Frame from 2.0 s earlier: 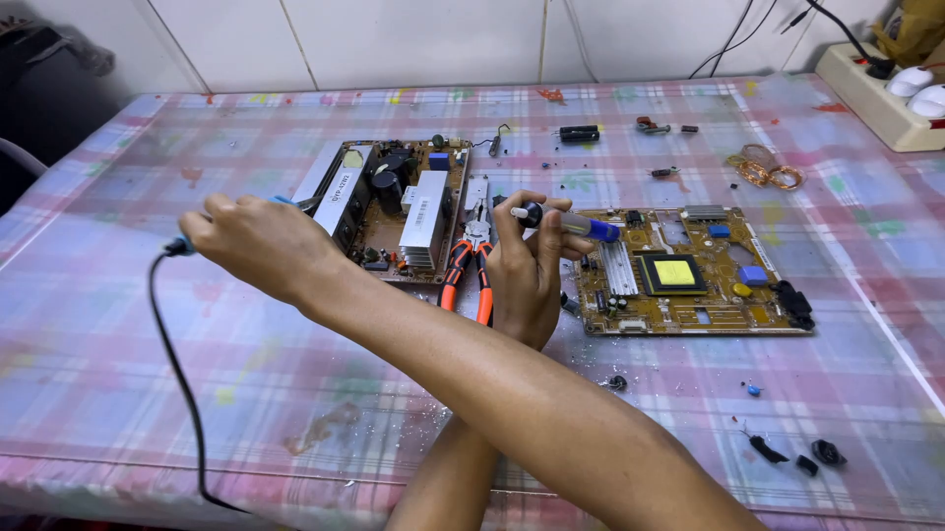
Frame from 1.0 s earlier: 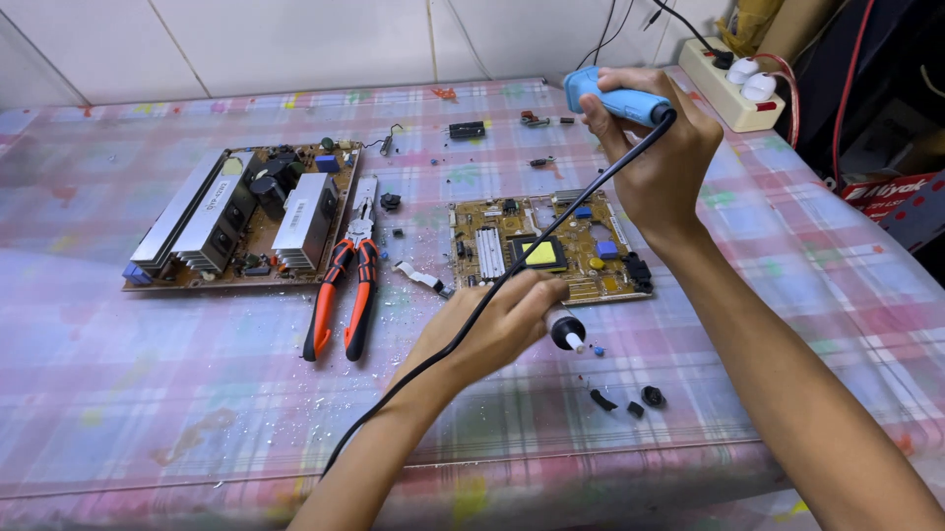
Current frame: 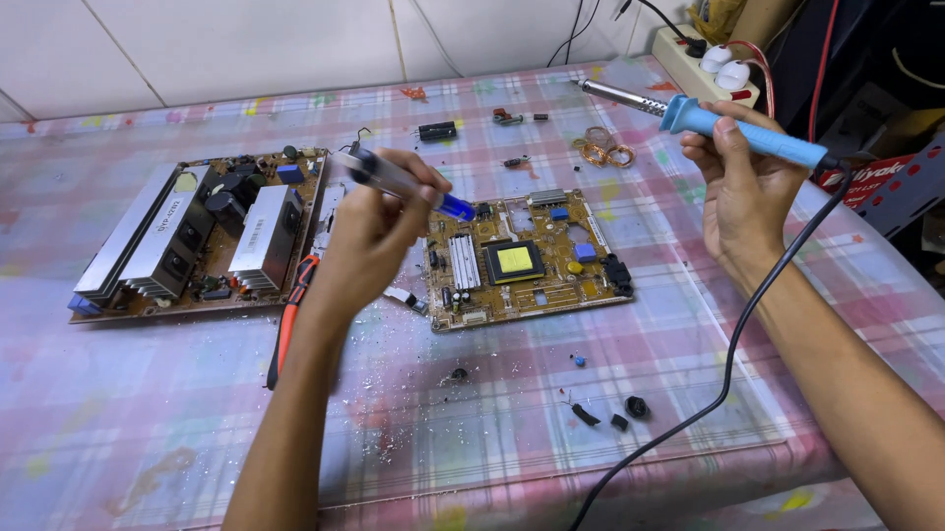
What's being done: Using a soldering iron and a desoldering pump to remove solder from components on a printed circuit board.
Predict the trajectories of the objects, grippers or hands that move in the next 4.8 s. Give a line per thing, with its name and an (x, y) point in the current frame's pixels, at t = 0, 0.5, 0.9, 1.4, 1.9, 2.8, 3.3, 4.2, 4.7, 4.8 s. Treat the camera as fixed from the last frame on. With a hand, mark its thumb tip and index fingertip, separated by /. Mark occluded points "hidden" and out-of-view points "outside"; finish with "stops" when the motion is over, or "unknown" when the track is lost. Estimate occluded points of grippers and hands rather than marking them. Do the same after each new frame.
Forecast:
light blue soldering iron: (697, 119) (690, 145) (701, 140) (688, 165) (671, 165) (677, 201) (676, 207) (711, 177) (722, 170) (714, 174)
blue and silver desoldering pump: (406, 186) (498, 251) (499, 238) (472, 207) (470, 200) (471, 201) (467, 193) (424, 249) (446, 224) (445, 218)
small circuit board with yellow transformer: (526, 257) (526, 257) (523, 244) (496, 218) (477, 217) (477, 217) (477, 217) (493, 232) stops
left hand: (431, 194)/(437, 193) (509, 278)/(503, 249) (513, 271)/(502, 239) (459, 213)/(469, 192) (481, 214)/(471, 190) (489, 215)/(473, 186) (487, 205)/(467, 175) (482, 268)/(462, 235) (436, 238)/(481, 207) (438, 240)/(475, 202)
right hand: (721, 116)/(716, 109) (708, 142)/(714, 138) (714, 143)/(724, 134) (707, 151)/(708, 150) (685, 158)/(693, 152) (694, 167)/(701, 186) (690, 177)/(701, 191) (740, 150)/(757, 159) (745, 142)/(752, 159) (738, 145)/(744, 160)

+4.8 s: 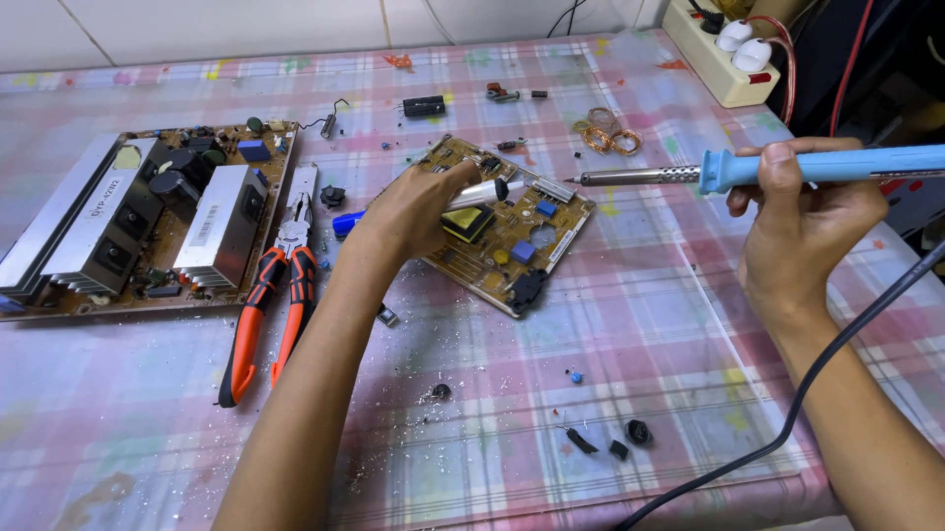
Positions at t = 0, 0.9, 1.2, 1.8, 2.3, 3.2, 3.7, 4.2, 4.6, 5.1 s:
light blue soldering iron: (741, 171) (742, 174) (704, 198) (607, 308) (593, 308) stops
blue and silver desoldering pump: (431, 207) (430, 192) (399, 154) (403, 176) (366, 173) (308, 155) (238, 182) (277, 187) (296, 185) (419, 185)
small circuit board with yellow transformer: (484, 224) (504, 223) (494, 225) stops
left hand: (423, 231)/(465, 189) (480, 218)/(460, 161) (433, 160)/(399, 142) (436, 187)/(409, 157) (370, 146)/(375, 148) (329, 127)/(334, 121) (124, 160)/(268, 200) (226, 133)/(306, 191) (261, 150)/(250, 157) (455, 210)/(425, 156)
right hand: (775, 140)/(777, 156) (774, 143)/(771, 158) (729, 168)/(726, 186) (598, 304)/(610, 292) (580, 315)/(592, 296) stops

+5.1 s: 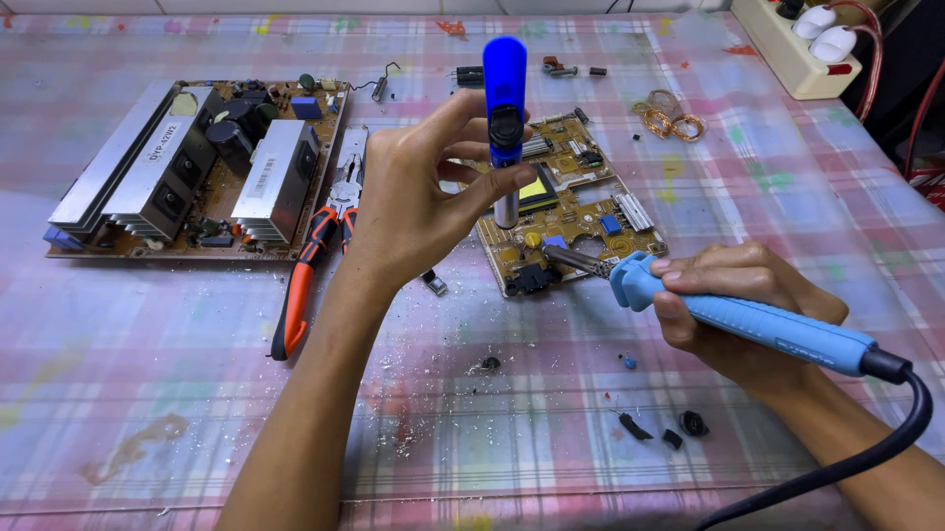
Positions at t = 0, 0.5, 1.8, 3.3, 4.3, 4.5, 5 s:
light blue soldering iron: (672, 291) (674, 289) (672, 294) (721, 191) (692, 190) (689, 190) (676, 191)
left hand: (540, 178)/(515, 117) (533, 185)/(510, 144) (535, 185)/(512, 144) (540, 194)/(519, 149) (536, 192)/(516, 150) (531, 189)/(502, 152) (515, 186)/(483, 150)
right hand: (660, 299)/(677, 279) (670, 296)/(683, 273) (663, 299)/(676, 279) (745, 159)/(740, 183) (707, 160)/(708, 179) (703, 161)/(704, 185) (687, 165)/(685, 180)

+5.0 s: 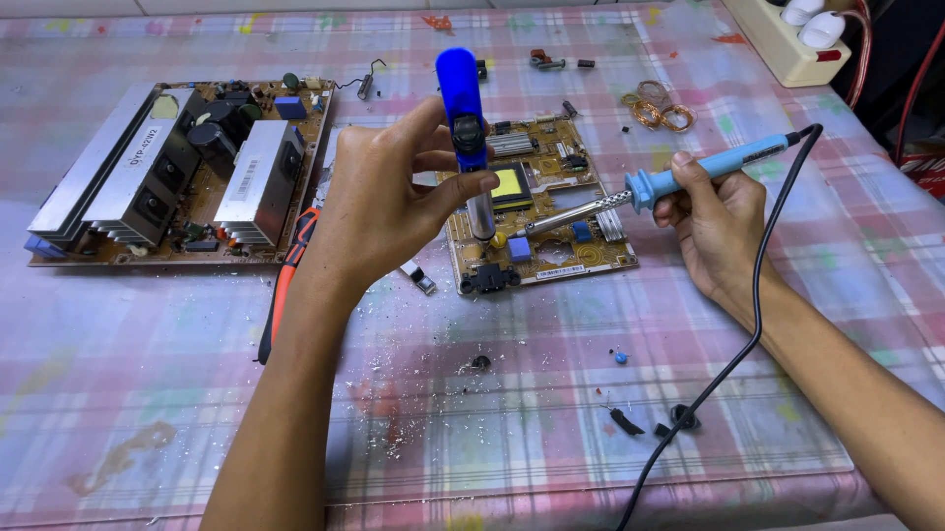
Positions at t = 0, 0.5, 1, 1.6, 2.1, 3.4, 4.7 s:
light blue soldering iron: (664, 183) (665, 183) (667, 183) (666, 181) (666, 183) (668, 180) (684, 178)
blue and silver desoldering pump: (471, 150) (472, 153) (470, 152) (470, 152) (469, 153) (487, 159) (494, 161)
left hand: (498, 182)/(464, 147) (500, 182)/(476, 136) (502, 182)/(461, 152) (500, 183)/(459, 153) (499, 184)/(464, 150) (515, 192)/(501, 132) (520, 196)/(507, 126)
right hand: (675, 156)/(673, 172) (674, 156)/(672, 175) (675, 156)/(672, 173) (676, 155)/(671, 172) (676, 158)/(672, 173) (683, 153)/(678, 167) (697, 151)/(695, 168)

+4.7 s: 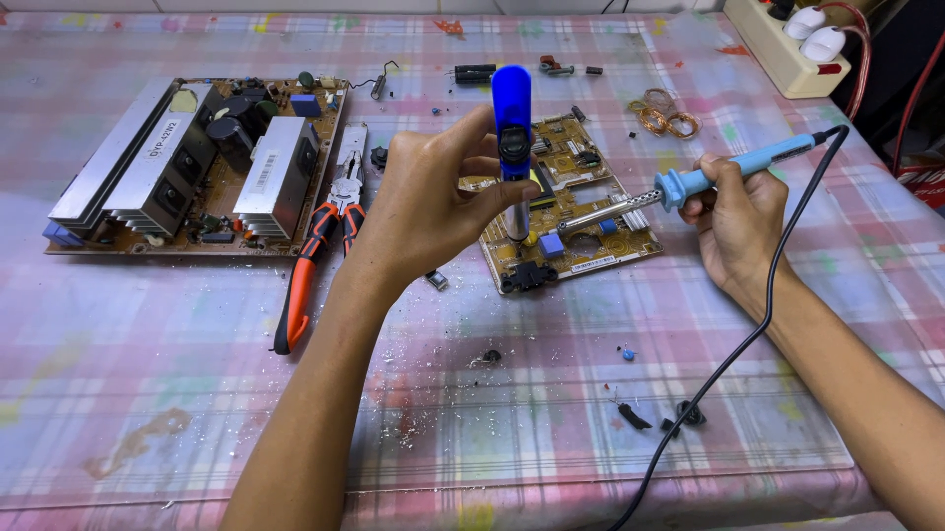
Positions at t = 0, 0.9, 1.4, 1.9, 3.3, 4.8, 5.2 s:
light blue soldering iron: (691, 183) (681, 184) (687, 182) (686, 183) (745, 155) (734, 160) (705, 174)
blue and silver desoldering pump: (514, 159) (513, 158) (511, 158) (508, 155) (622, 233) (469, 131) (492, 136)
small circuit board with yellow transformer: (554, 199) (554, 199) (554, 199) (554, 199) (563, 189) (546, 207) (589, 220)
left hand: (538, 194)/(528, 126) (535, 194)/(525, 127) (535, 194)/(525, 127) (535, 188)/(509, 146) (617, 264)/(629, 210) (493, 146)/(470, 112) (515, 154)/(496, 122)
right hand: (705, 157)/(702, 173) (693, 155)/(691, 175) (700, 156)/(699, 173) (699, 155)/(696, 170) (769, 131)/(762, 148) (757, 134)/(749, 153) (721, 148)/(720, 164)

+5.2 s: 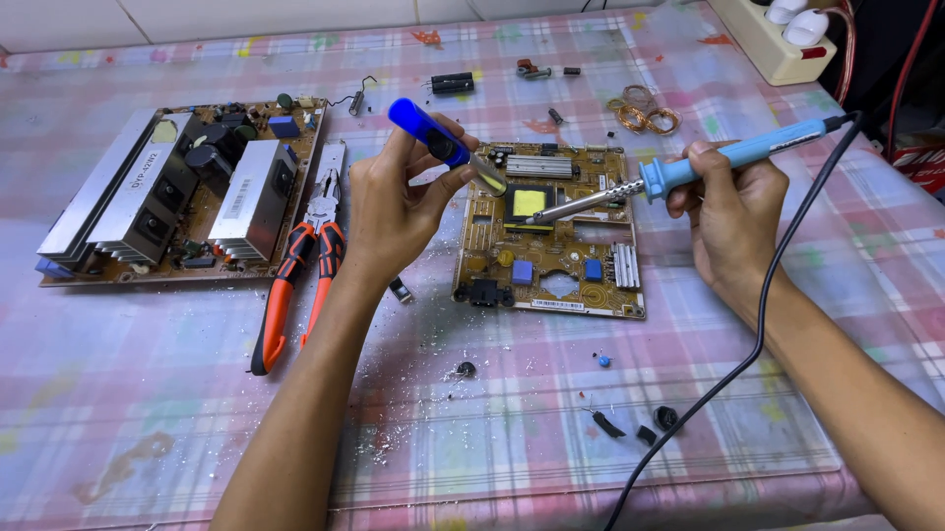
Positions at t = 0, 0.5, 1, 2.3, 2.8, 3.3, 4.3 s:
light blue soldering iron: (679, 173) (659, 186) (652, 190) (654, 190) (677, 172) (692, 165) (731, 142)
blue and silver desoldering pump: (450, 150) (448, 193) (425, 186) (371, 174) (479, 176) (550, 222) (607, 233)
small circuit board with yellow transformer: (549, 229) (542, 233) (542, 233) (542, 233) (542, 233) (544, 232) (493, 223)
left hand: (475, 166)/(452, 136) (472, 226)/(469, 181) (445, 209)/(439, 175) (347, 113)/(353, 135) (514, 203)/(510, 182) (575, 256)/(558, 218) (638, 268)/(625, 221)
right hand: (692, 146)/(693, 162) (668, 161)/(669, 172) (660, 165)/(660, 187) (662, 166)/(662, 183) (689, 148)/(686, 158) (707, 140)/(704, 152) (754, 115)/(743, 141)

